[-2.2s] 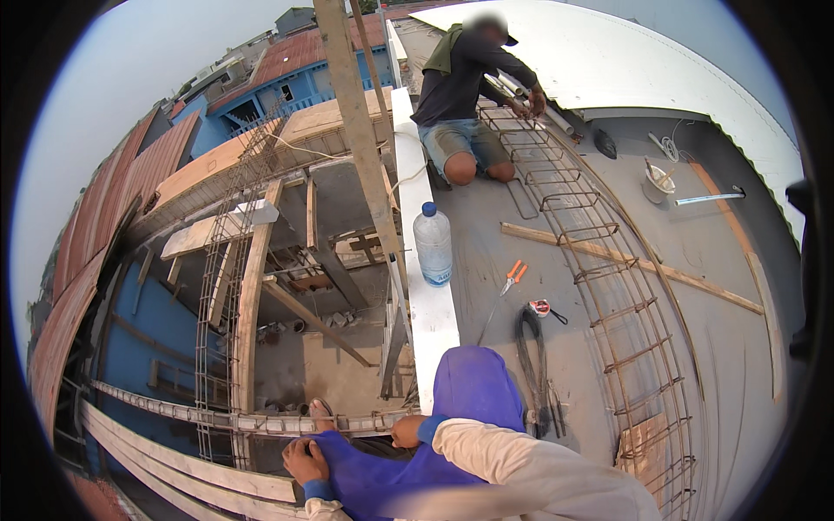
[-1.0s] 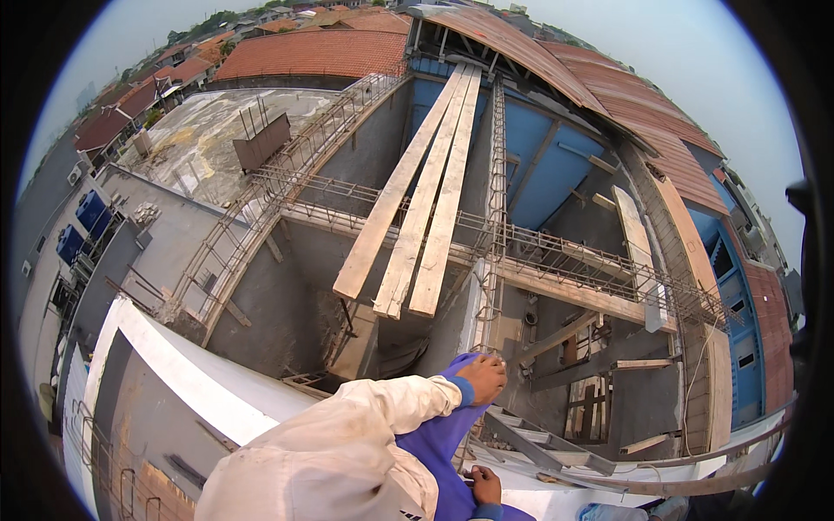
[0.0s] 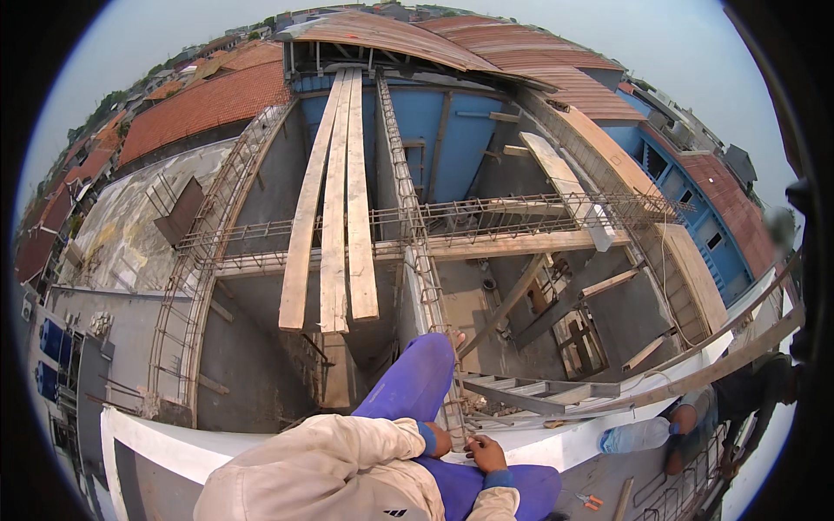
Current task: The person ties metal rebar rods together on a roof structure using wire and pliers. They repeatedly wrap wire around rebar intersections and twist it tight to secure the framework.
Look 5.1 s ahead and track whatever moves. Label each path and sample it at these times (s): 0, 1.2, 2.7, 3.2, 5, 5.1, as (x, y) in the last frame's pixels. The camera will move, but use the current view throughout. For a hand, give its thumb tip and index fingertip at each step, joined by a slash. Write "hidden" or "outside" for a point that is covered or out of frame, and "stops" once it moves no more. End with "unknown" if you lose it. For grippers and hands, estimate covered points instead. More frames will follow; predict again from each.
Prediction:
left hand: (435, 457)/(435, 452) (458, 466)/(457, 462) outside (492, 519)/(493, 520) (572, 509)/(578, 504) (571, 510)/(575, 504)
right hand: (468, 440)/(468, 438) outside outside outside outside outside

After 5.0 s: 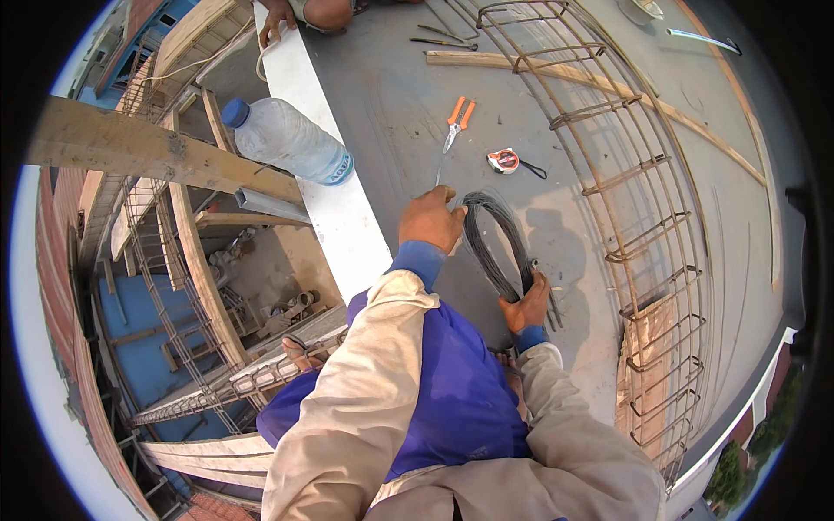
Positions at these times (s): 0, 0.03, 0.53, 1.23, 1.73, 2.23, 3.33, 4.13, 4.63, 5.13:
coil of dark tie wire: (503, 254) (502, 253) (498, 257) (519, 239) (516, 315) stops
thin strand of tie wire: hidden hidden (443, 217) (417, 248) outside outside (386, 458) (364, 460) (334, 480) (321, 474)
left hand: (457, 207)/(448, 193) (458, 209)/(448, 198) (449, 213)/(441, 209) (391, 236)/(394, 237) outside/(289, 517) outside (366, 471)/(380, 456) (336, 457)/(339, 455) (243, 490)/(243, 491) (214, 455)/(213, 451)
right hand: (503, 295)/(535, 269) (503, 296)/(535, 269) (504, 302)/(533, 271) (531, 286)/(552, 255) (623, 356)/(660, 286) outside (399, 458)/(397, 447) (376, 465)/(381, 459) (537, 401)/(543, 393) (515, 359)/(502, 325)

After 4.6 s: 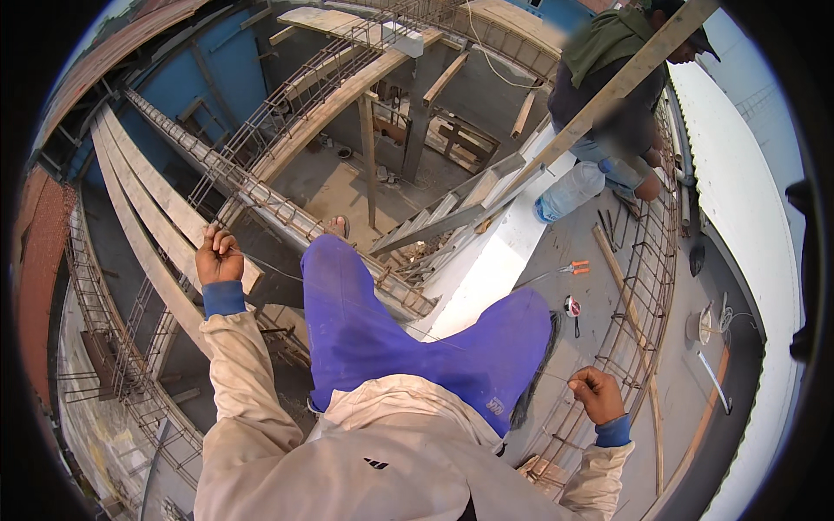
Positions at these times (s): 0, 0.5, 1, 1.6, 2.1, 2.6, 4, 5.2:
thin strand of tie wire: (391, 319) (496, 293) (507, 243) (471, 238) (380, 309) (408, 301) (509, 280) (556, 314)
left hand: (206, 227)/(207, 228) (341, 178)/(347, 177) (519, 196)/(520, 196) (428, 159)/(436, 161) (289, 95)/(281, 101) (380, 89)/(375, 92) (503, 294)/(502, 288) (543, 268)/(543, 264)
right hand: (572, 383)/(573, 384) (650, 308)/(650, 299) (509, 276)/(505, 259) (488, 297)/(490, 272) (445, 393)/(440, 436) (436, 408)/(411, 405) (518, 341)/(513, 337) (581, 366)/(571, 374)

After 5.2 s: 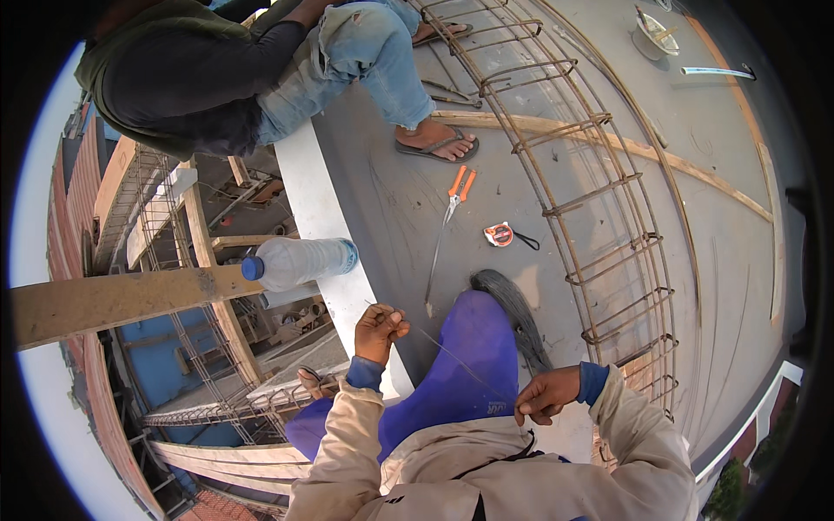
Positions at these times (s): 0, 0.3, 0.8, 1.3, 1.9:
thin strand of tie wire: (450, 354) (467, 331) (432, 322) (431, 298) (440, 292)
left hand: (396, 317)/(392, 313) (407, 290)/(404, 288) (405, 301)/(395, 299) stops
right hand: (527, 370)/(524, 384) (548, 367)/(543, 382) (501, 301)/(506, 299) (469, 104)/(477, 98) (456, 100)/(461, 96)

